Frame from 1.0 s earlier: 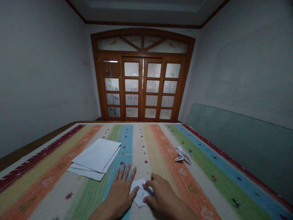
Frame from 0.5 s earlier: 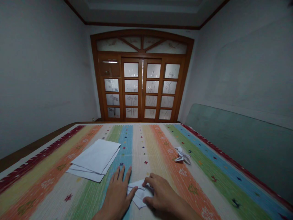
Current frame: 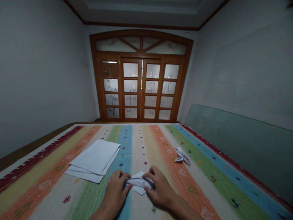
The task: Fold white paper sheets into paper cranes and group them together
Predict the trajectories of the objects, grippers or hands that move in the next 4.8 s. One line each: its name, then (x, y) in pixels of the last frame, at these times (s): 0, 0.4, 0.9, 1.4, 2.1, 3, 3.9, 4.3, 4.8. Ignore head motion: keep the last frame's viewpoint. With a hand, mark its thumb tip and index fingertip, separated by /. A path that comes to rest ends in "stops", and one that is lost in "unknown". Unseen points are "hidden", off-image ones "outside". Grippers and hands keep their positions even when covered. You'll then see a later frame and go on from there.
left hand: (130, 184)/(131, 180) (132, 183)/(133, 180) (136, 183)/(136, 183) (131, 181)/(134, 180) unknown
right hand: (147, 189)/(142, 179) (148, 188)/(143, 178) (152, 187)/(144, 168) (152, 186)/(144, 172) (148, 187)/(142, 188) (143, 189)/(142, 190) (146, 183)/(146, 184) (146, 183)/(146, 183) (147, 182)/(144, 183)

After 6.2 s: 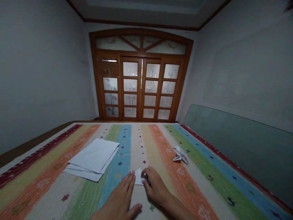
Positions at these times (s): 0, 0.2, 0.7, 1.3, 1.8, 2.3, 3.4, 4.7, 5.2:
left hand: (139, 207)/(138, 177) (138, 203)/(135, 176) (132, 195)/(128, 174) (129, 176)/(132, 173) (130, 176)/(133, 174) (129, 177)/(131, 177) (128, 188)/(136, 177) (138, 201)/(137, 178) (138, 196)/(132, 177)
right hand: (145, 182)/(141, 179) (145, 184)/(139, 184) (141, 185)/(141, 186) (143, 180)/(141, 176) (145, 175)/(141, 168) (145, 177)/(144, 176) (147, 188)/(140, 190) (144, 196)/(138, 190) (142, 191)/(138, 189)

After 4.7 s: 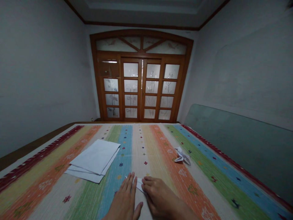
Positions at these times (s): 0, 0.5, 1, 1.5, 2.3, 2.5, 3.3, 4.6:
partly folded white paper crane: (139, 184) (138, 183) (137, 180) (137, 179) (139, 180) (139, 179) (140, 178) (141, 170)
left hand: (140, 203)/(138, 180) (139, 198)/(134, 178) (135, 194)/(128, 177) (133, 193)/(129, 175) (137, 196)/(136, 178) (129, 186)/(135, 180) (133, 182)/(135, 187) (138, 176)/(138, 187)
right hand: (145, 197)/(140, 192) (143, 193)/(140, 191) (146, 187)/(138, 182) (147, 194)/(137, 183) (146, 187)/(141, 187) (146, 186)/(141, 187) (148, 185)/(141, 181) (143, 177)/(146, 163)

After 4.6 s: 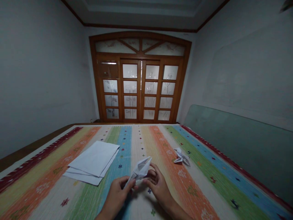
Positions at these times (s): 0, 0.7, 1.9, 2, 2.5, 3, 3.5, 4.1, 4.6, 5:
partly folded white paper crane: (141, 171) (140, 180) (140, 183) (139, 183) (138, 184) (138, 184) (140, 183) (138, 184) (136, 195) (137, 192)
left hand: (138, 178)/(138, 189) (138, 180)/(138, 182) (140, 183)/(134, 187) (139, 183)/(134, 187) (140, 186)/(135, 192) (141, 188)/(136, 193) (139, 184)/(137, 190) (137, 191)/(140, 180) (137, 195)/(141, 188) (137, 199)/(143, 187)
right hand: (142, 179)/(145, 164) (140, 183)/(138, 178) (139, 181)/(147, 175) (139, 181)/(147, 178) (138, 186)/(140, 191) (141, 189)/(137, 192) (139, 184)/(141, 181) (141, 185)/(140, 186) (147, 190)/(141, 194) (148, 191)/(143, 192)

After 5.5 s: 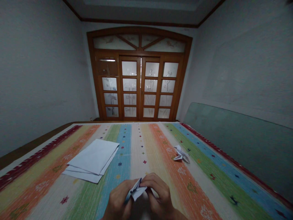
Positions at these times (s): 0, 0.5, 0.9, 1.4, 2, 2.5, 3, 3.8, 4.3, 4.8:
partly folded white paper crane: (136, 190) (138, 186) (139, 183) (138, 184) (138, 187) (138, 190) (138, 190) (138, 187) (139, 186) (138, 183)
left hand: (133, 192)/(143, 185) (138, 191)/(142, 188) (139, 184)/(135, 176) (139, 182)/(141, 181) (139, 182)/(139, 184) (136, 188)/(136, 189) (137, 186)/(137, 190) (137, 179)/(132, 172) (138, 186)/(139, 184) (137, 182)/(136, 180)
right hand: (147, 186)/(139, 188) (145, 182)/(142, 186) (141, 182)/(142, 168) (141, 182)/(139, 182) (140, 181)/(139, 183) (139, 183)/(138, 188) (139, 185)/(138, 189) (139, 182)/(142, 170) (140, 178)/(141, 180) (141, 186)/(139, 179)

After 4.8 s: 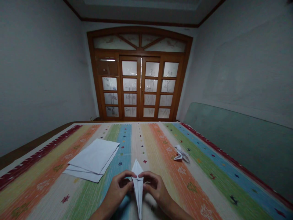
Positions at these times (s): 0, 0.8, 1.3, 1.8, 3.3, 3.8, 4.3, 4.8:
left hand: (138, 181)/(136, 180) (142, 186)/(138, 181) (138, 182)/(132, 171) (139, 183)/(138, 181) (136, 181)/(139, 185) (139, 181)/(136, 175) (136, 183)/(137, 173) (134, 179)/(136, 173)
right hand: (141, 185)/(139, 179) (137, 187)/(139, 182) (142, 181)/(138, 180) (140, 181)/(145, 168) (141, 182)/(139, 186) (140, 181)/(142, 177) (139, 180)/(139, 174) (141, 181)/(139, 175)

